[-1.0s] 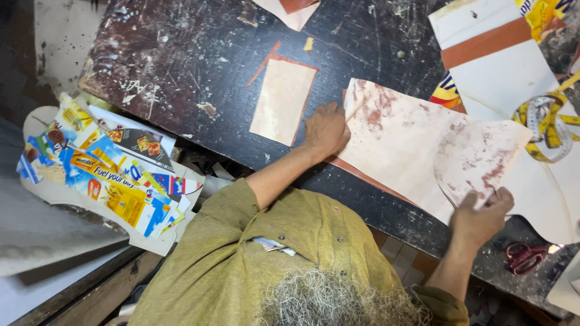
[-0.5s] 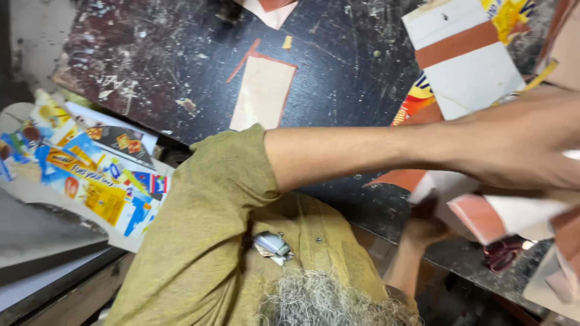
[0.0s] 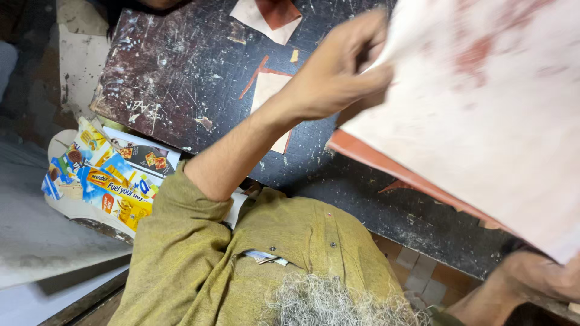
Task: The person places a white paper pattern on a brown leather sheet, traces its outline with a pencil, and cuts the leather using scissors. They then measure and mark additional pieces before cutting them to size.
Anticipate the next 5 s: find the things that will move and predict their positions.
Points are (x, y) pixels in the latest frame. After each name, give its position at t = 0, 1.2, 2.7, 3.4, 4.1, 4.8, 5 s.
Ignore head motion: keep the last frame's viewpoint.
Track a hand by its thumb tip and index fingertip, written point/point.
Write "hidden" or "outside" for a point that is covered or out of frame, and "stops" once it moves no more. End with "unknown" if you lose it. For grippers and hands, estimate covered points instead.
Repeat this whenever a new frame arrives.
long pale leather panels with brown stains: (480, 118) (411, 157) (430, 169) (414, 162) (360, 166) (344, 169) (341, 169)
small brown leather piece with pale back: (270, 95) (270, 95) (320, 111) (339, 122) (336, 117) (321, 117) (321, 117)
bunch of brown and pale leather scraps: hidden hidden hidden hidden (481, 169) (481, 169) (473, 152)
left hand: (388, 74)/(370, 66) (299, 116)/(290, 104) (292, 97)/(282, 100) (312, 121)/(311, 109) (331, 142)/(320, 129) (312, 137)/(304, 137) (308, 137)/(305, 141)
right hand: (574, 235)/outside (474, 200)/(499, 207) (478, 200)/(478, 198) (488, 193)/(500, 191) (487, 165)/(512, 140) (512, 154)/(510, 139) (456, 168)/(484, 157)

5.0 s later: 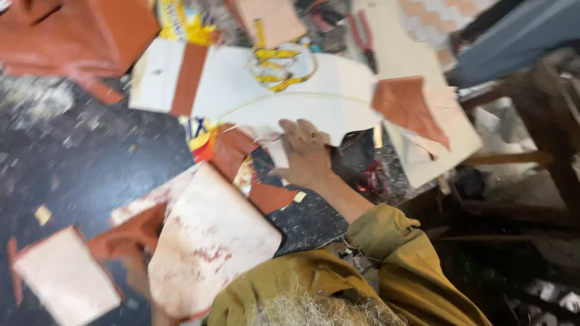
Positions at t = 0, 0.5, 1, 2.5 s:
bunch of brown and pale leather scraps: (275, 148) (309, 124) (306, 115) (311, 143)
left hand: (150, 250)/(153, 253) (160, 242)/(148, 244) (157, 242)/(150, 243) (153, 243)/(150, 249)
right hand: (279, 164)/(288, 141) (339, 109)/(330, 107) (336, 99)/(335, 102) (320, 129)/(322, 115)

